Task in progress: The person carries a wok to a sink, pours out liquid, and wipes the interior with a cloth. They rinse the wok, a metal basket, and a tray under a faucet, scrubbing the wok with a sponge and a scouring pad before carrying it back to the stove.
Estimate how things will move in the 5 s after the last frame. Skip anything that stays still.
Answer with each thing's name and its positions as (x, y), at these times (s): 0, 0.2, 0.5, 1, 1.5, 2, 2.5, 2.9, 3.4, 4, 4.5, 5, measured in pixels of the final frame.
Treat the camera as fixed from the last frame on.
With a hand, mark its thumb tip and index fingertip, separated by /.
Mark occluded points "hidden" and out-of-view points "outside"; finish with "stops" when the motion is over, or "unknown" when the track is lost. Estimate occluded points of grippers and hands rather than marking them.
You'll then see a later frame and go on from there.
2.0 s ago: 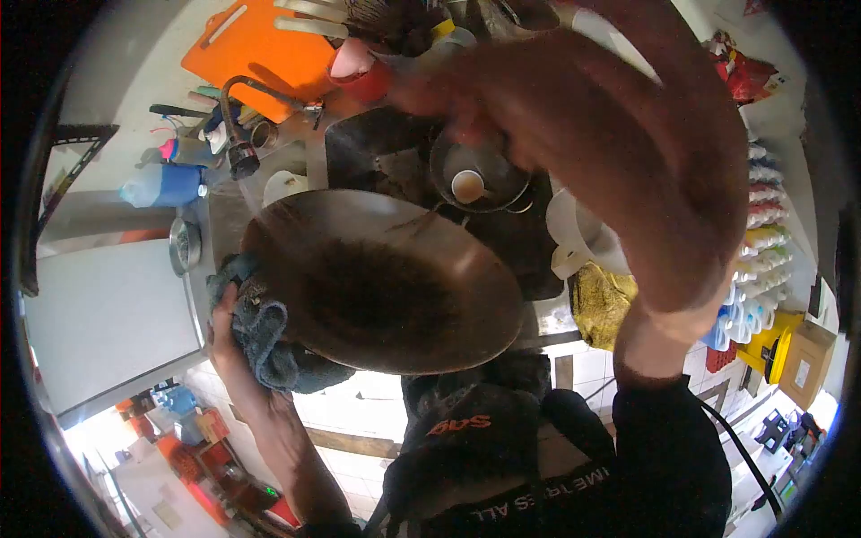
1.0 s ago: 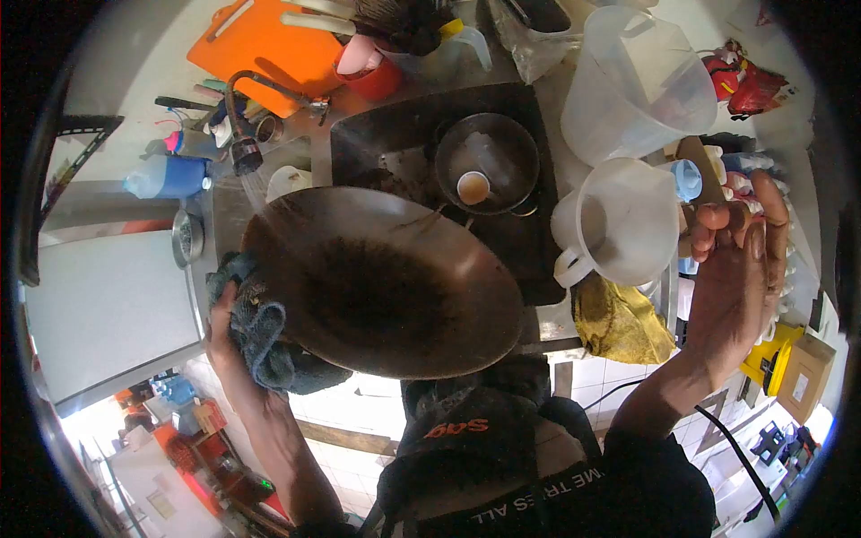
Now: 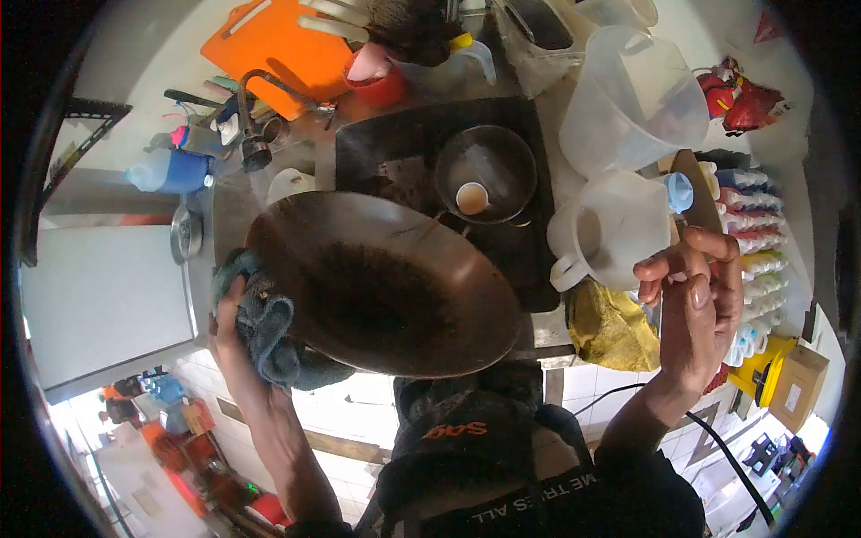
large metal wok: (382, 284) (383, 280) (387, 272) (407, 262) (445, 262) (432, 266) (409, 254) stops
blue-grey cloth: (265, 323) (264, 317) (280, 301) (317, 287) (350, 259) (354, 268) (283, 429) (265, 449) (271, 457) (280, 446) (269, 424) (242, 398)
plastic pitcher with yellow liquid and whisk: (291, 186) (291, 186) (291, 186) (291, 186) (291, 186) (291, 186) (291, 186) (291, 186) (291, 186) (305, 188) (242, 211) (178, 301)
left hand: (233, 284)/(240, 270) (231, 279)/(238, 262) (242, 268)/(251, 253) (286, 246)/(268, 242) (373, 250)/(346, 258) (365, 267)/(332, 268) (246, 443)/(245, 432) (241, 459)/(249, 459) (255, 461)/(261, 462) (268, 442)/(271, 452) (261, 426)/(263, 435) (234, 398)/(238, 403)
right hand: (706, 286)/(687, 225) (720, 297)/(700, 233) (726, 309)/(713, 248) (535, 378)/(531, 362) (527, 380)/(517, 371) (493, 352)/(490, 327) (441, 351)/(435, 325) (276, 435)/(264, 413) (248, 286)/(250, 285) (289, 211)/(301, 204) (237, 230)/(244, 222) (169, 309)/(177, 299)

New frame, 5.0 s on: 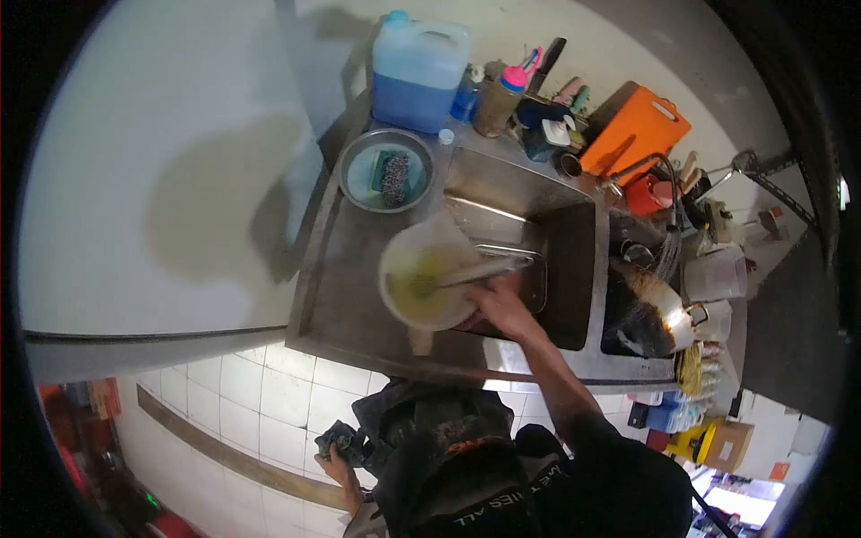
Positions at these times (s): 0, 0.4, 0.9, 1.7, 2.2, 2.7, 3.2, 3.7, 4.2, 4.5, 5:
blue-grey cloth: (344, 444) (339, 454) (352, 455) (383, 468) (371, 460) (363, 463) (339, 429) (385, 400) (388, 392) (382, 388) (432, 397)
plastic pitcher with yellow liquid and whisk: (428, 276) (336, 274) (332, 285) stops
metal tray with nested wire basket: (515, 280) (515, 280) (506, 278) (503, 270) (509, 245) (532, 237) (525, 223) (565, 224) (578, 208) (577, 270) (729, 285)
left hand: (331, 444)/(326, 449) (331, 450)/(327, 453) (349, 456)/(341, 460) (379, 471)/(367, 478) (368, 461)/(359, 466) (355, 455)/(346, 458) (349, 444)/(332, 431) (394, 407)/(382, 391) (398, 399)/(388, 377) (384, 393)/(382, 375) (447, 403)/(431, 390)
right hand: (466, 287)/(459, 275) (373, 284)/(377, 273) (517, 290)/(518, 295) (528, 284)/(534, 289) (531, 225)/(544, 208) (580, 233)/(589, 222) (573, 234)/(582, 229) (614, 259)/(616, 257) (616, 241)/(623, 245) (651, 294)/(654, 287) (753, 322)/(748, 323)

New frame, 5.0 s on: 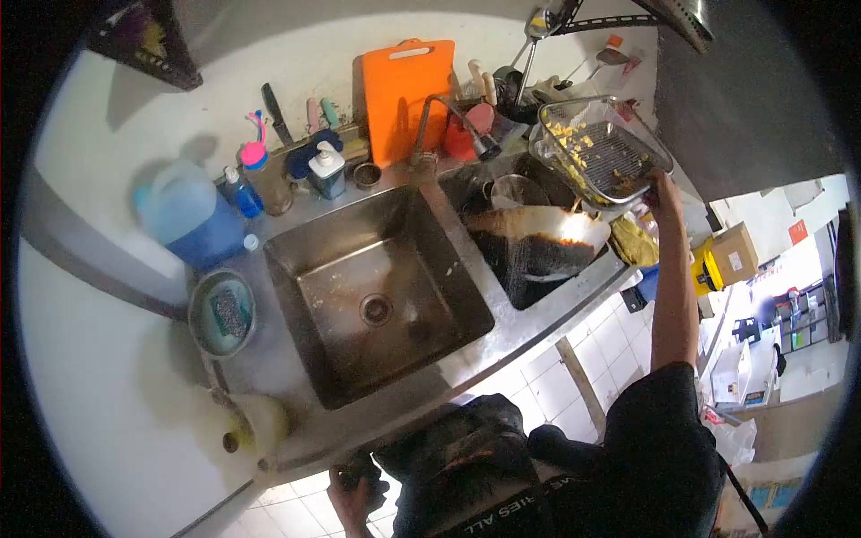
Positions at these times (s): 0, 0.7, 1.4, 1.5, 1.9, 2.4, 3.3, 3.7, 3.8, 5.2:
large metal wok: (538, 242) (538, 242) (538, 242) (538, 242) (538, 242) (538, 242) (538, 242) (556, 254) (559, 254) (621, 206)
blue-grey cloth: (358, 473) (428, 444) (402, 496) (400, 500) (378, 488) (385, 453) (621, 164) (612, 193) (605, 198) (702, 153)
metal tray with nested wire basket: (601, 152) (557, 191) (531, 204) stops
small dark round lid: (417, 332) (417, 332) (403, 325) (403, 323) (395, 296) (569, 166) hidden hidden hidden hidden
left hand: (371, 472)/(356, 467) (430, 451)/(411, 449) (409, 500)/(391, 501) (406, 503)/(390, 506) (384, 494)/(368, 495) (398, 440)/(386, 446) (621, 184)/(610, 157) (610, 205)/(607, 185) (604, 207)/(604, 186) (709, 137)/(701, 120)
right hand: (651, 170)/(647, 175) (572, 160)/(572, 165) (406, 338)/(398, 325) (407, 338)/(401, 324) (393, 308)/(398, 285) (563, 169)/(567, 159) (659, 246)/(654, 234) (653, 244)/(647, 235) (646, 237)/(639, 229) (680, 215)/(672, 212)

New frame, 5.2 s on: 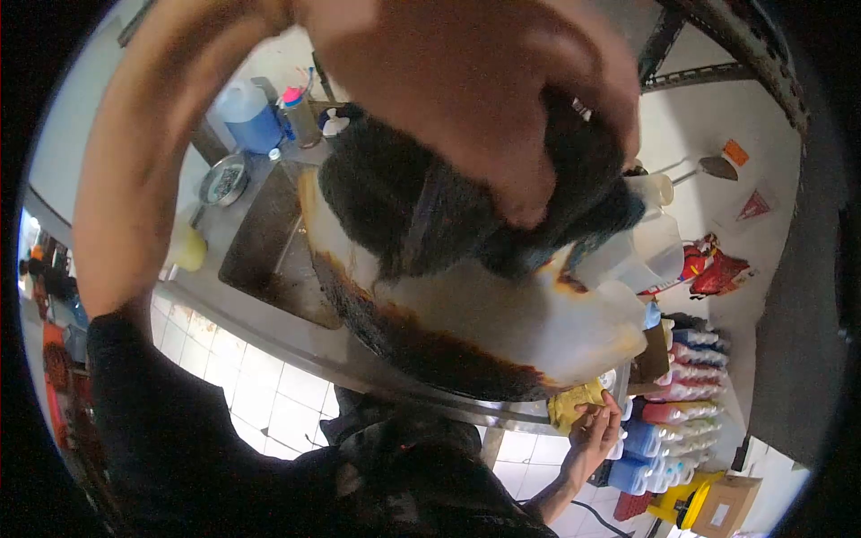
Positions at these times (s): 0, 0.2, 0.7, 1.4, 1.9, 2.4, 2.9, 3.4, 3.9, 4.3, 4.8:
large metal wok: (471, 303) (439, 264) (285, 226) (222, 240) (250, 254) (244, 232) (258, 231) (276, 241) (267, 236) (259, 234) (242, 228)
blue-grey cloth: (444, 202) (329, 106) (136, 159) (145, 174) (196, 205) (199, 210) (227, 211) (245, 268) (238, 268) (190, 295) (213, 290)
gooseneck spray faucet: (407, 115) (407, 115) (407, 115) (407, 115) (407, 115) (389, 116) (379, 117) (383, 115) (377, 115) (374, 117) (369, 107)
left hand: (515, 162)/(575, 135) (385, 118)/(515, 58) (137, 161)/(168, 117) (138, 180)/(153, 155) (183, 209)/(204, 185) (187, 211)/(202, 195) (219, 234)/(230, 226) (234, 288)/(245, 278) (230, 289)/(238, 282) (175, 303)/(180, 306) (229, 279)/(226, 287)
right hand: (607, 408)/(606, 396) (599, 413)/(598, 398) (526, 446)/(534, 424) (491, 416)/(523, 395) (377, 165)/(403, 156) (357, 123)/(382, 121) (346, 125)/(366, 128) (349, 128)/(368, 131) (341, 125)/(364, 127) (340, 127)/(364, 128) (206, 158)/(203, 147)

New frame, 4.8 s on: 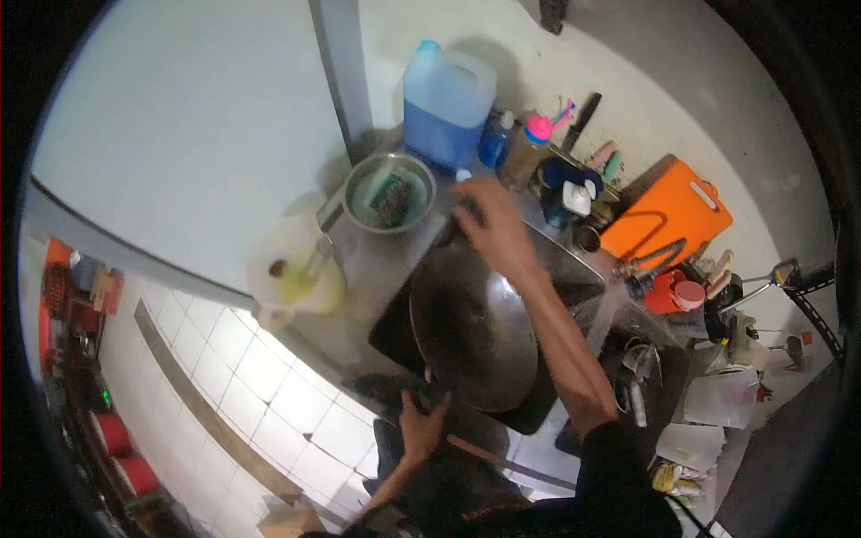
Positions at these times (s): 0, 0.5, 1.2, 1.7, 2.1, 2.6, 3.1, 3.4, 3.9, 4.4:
large metal wok: (474, 327) (447, 312) (460, 314) (464, 311) (472, 312) stops
blue-grey cloth: (404, 397) (410, 384) (427, 387) (419, 388) (415, 391) (415, 397) (424, 391) (421, 387) (418, 395) (423, 399)
steel wool scouring pad: (394, 200) (389, 201) (386, 165) (449, 299) (428, 326) (425, 295) (440, 280) (447, 275) (464, 356) (513, 349)
left hand: (448, 397)/(421, 392) (438, 384)/(411, 377) (443, 389)/(434, 388) (445, 393)/(439, 391) (439, 398)/(424, 393) (434, 401)/(418, 395) (444, 395)/(416, 379) (444, 393)/(419, 381) (433, 402)/(411, 392) (435, 402)/(411, 389)
right hand: (466, 213)/(462, 187) (388, 200)/(386, 184) (388, 150)/(385, 151) (446, 298)/(450, 285) (430, 323)/(435, 323) (430, 292)/(431, 288) (435, 280)/(435, 275) (437, 277)/(436, 275) (465, 352)/(463, 342) (495, 354)/(493, 348)

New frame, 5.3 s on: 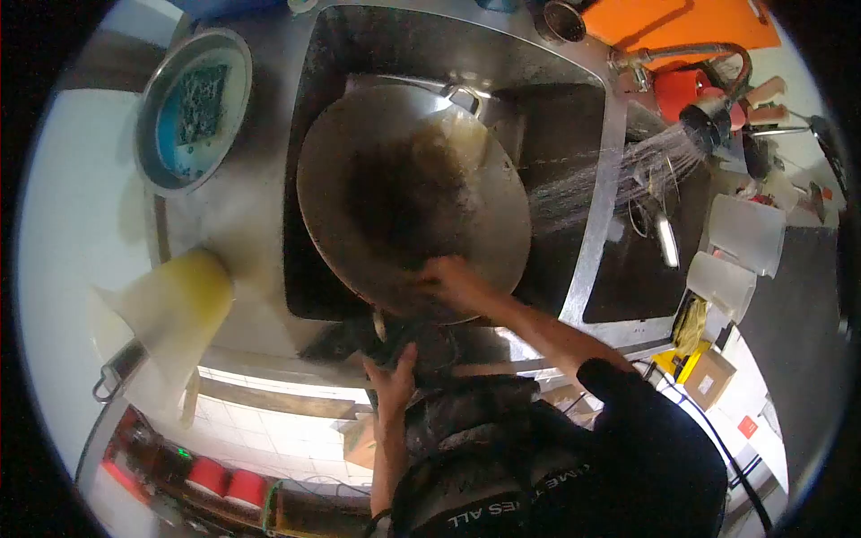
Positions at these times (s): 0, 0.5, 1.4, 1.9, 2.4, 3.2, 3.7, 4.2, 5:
steel wool scouring pad: (420, 285) (426, 282) (381, 219) (420, 158) (341, 157) (349, 103) (361, 89) (300, 252) (371, 269)
left hand: (409, 348)/(383, 336) (408, 342)/(375, 330) (415, 350)/(378, 336) (413, 350)/(375, 334) (416, 344)/(372, 325) (414, 347)/(377, 330) (413, 348)/(376, 327) (409, 346)/(376, 329) (395, 377)/(372, 340)
right hand: (426, 286)/(416, 280) (424, 283)/(427, 277) (383, 215)/(380, 205) (396, 161)/(399, 149) (339, 148)/(345, 131) (347, 107)/(354, 97) (350, 89)/(348, 77) (318, 234)/(305, 222) (371, 277)/(356, 265)

